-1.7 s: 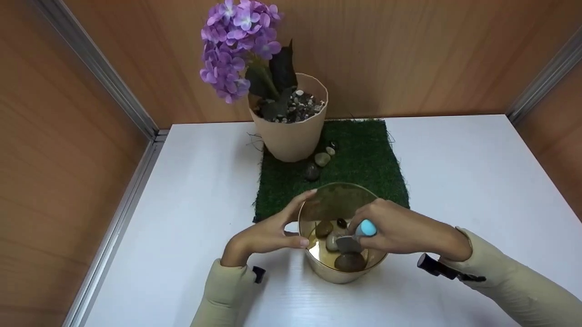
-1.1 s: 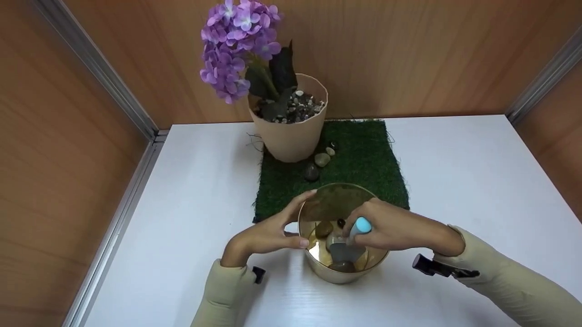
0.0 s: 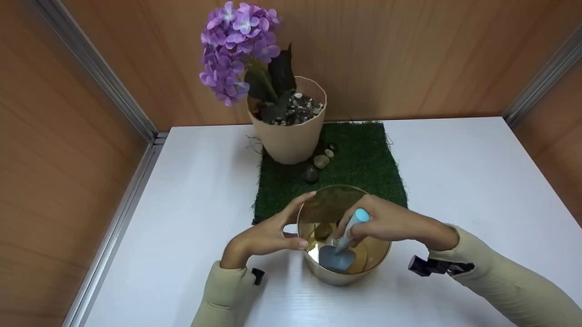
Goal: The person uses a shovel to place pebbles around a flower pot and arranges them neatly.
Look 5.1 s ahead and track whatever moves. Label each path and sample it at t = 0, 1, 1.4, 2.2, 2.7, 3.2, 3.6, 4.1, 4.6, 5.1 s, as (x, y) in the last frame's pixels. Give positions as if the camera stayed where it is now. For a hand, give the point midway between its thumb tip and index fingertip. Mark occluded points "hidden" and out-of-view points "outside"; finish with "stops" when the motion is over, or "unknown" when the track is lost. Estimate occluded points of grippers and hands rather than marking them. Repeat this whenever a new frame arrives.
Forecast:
light blue toy shovel: (345, 242) (351, 238) (357, 231) (363, 225) (365, 222) (366, 223) (368, 221) (379, 202) (395, 167) (395, 156)
large dark brown pebble: hidden (335, 271) (332, 266) (333, 259) (330, 257) (331, 258) (332, 253) (339, 225) (353, 183) (355, 163)
right hand: (338, 236) (346, 230) (356, 218) (367, 207) (370, 204) (372, 206) (373, 203) (388, 182) (406, 151) (406, 142)

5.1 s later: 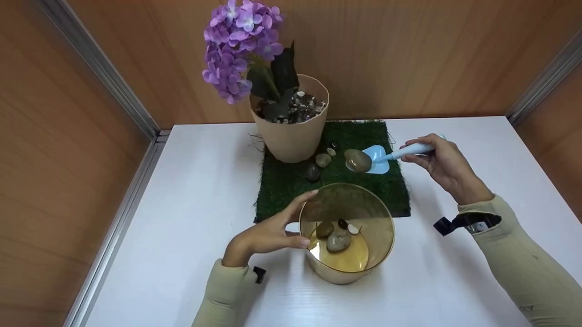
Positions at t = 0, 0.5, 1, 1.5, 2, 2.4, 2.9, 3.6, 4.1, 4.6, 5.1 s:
light blue toy shovel: (397, 154) (385, 158) (377, 162) (382, 158) (392, 153) (404, 154) (396, 180) (364, 221) (357, 228) (351, 227) (349, 234)
large dark brown pebble: (357, 161) (349, 159) (341, 161) stops
pale gray mottled pebble: (338, 241) (338, 241) (338, 241) (338, 241) (338, 241) (338, 241) (338, 241) (338, 241) (338, 241) (339, 241) (334, 255)
right hand: (409, 141) (393, 148) (385, 153) (388, 151) (405, 146) (422, 147) (416, 169) (361, 223) (348, 233) stops

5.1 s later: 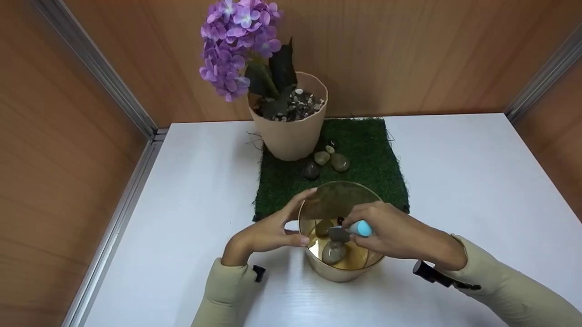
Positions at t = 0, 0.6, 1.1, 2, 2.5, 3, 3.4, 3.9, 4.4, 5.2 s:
light blue toy shovel: (348, 232) (351, 236) (354, 234) (351, 240) (350, 240) (350, 240) (351, 239) (351, 238) (358, 230) (363, 224)
pale gray mottled pebble: (334, 253) (336, 260) (336, 262) (337, 267) (338, 267) (337, 267) (337, 266) (336, 265) (333, 261) (331, 257)
right hand: (344, 233) (342, 235) (344, 234) (341, 239) (342, 240) (342, 240) (342, 239) (344, 232) (356, 218) (366, 209)

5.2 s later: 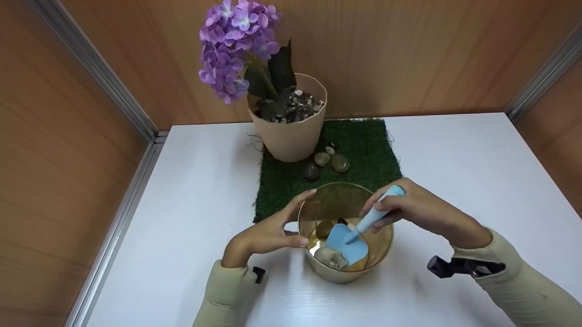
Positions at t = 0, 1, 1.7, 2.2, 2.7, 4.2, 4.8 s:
light blue toy shovel: (363, 225) (368, 220) (381, 188) (390, 163) (396, 152) (384, 153) (388, 150)
pale gray mottled pebble: (331, 258) (328, 251) (337, 207) (344, 174) (351, 157) stops
right hand: (365, 210) (374, 202) (394, 171) (405, 146) (411, 138) (390, 145) (395, 143)

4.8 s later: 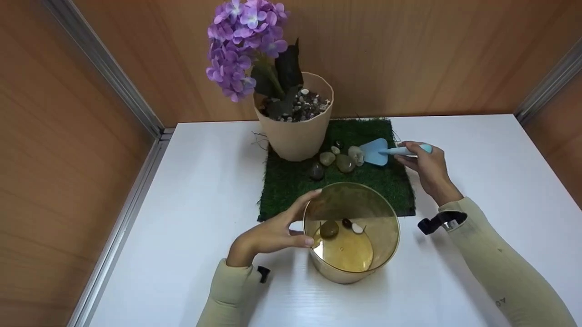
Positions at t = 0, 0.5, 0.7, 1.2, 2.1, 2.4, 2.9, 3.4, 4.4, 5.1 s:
light blue toy shovel: (395, 151) (411, 148) (415, 148) (425, 161) (354, 215) (345, 217) (342, 221) (346, 227) (351, 243) (353, 242)
olive brown pebble: (329, 229) (329, 229) (329, 229) (329, 229) (329, 229) (329, 229) (331, 234) (332, 247) hidden hidden
right hand: (402, 143) (426, 141) (435, 141) (449, 153) (349, 220) (340, 222) (336, 227) (338, 229) (342, 244) (346, 236)

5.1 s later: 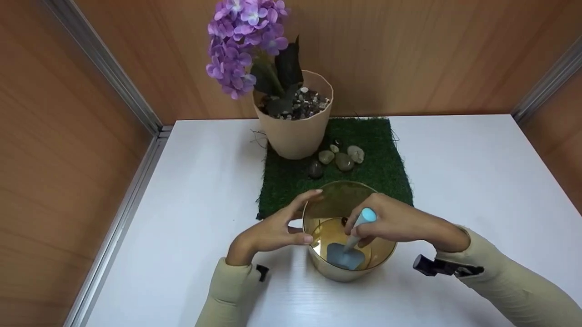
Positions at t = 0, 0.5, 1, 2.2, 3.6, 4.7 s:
light blue toy shovel: (352, 240) (362, 229) (366, 224) (382, 189) (373, 169) (376, 162)
olive brown pebble: hidden (337, 262) (335, 256) (342, 213) (337, 172) (331, 171)
right hand: (345, 233) (362, 216) (371, 206) (393, 171) (383, 158) (384, 157)

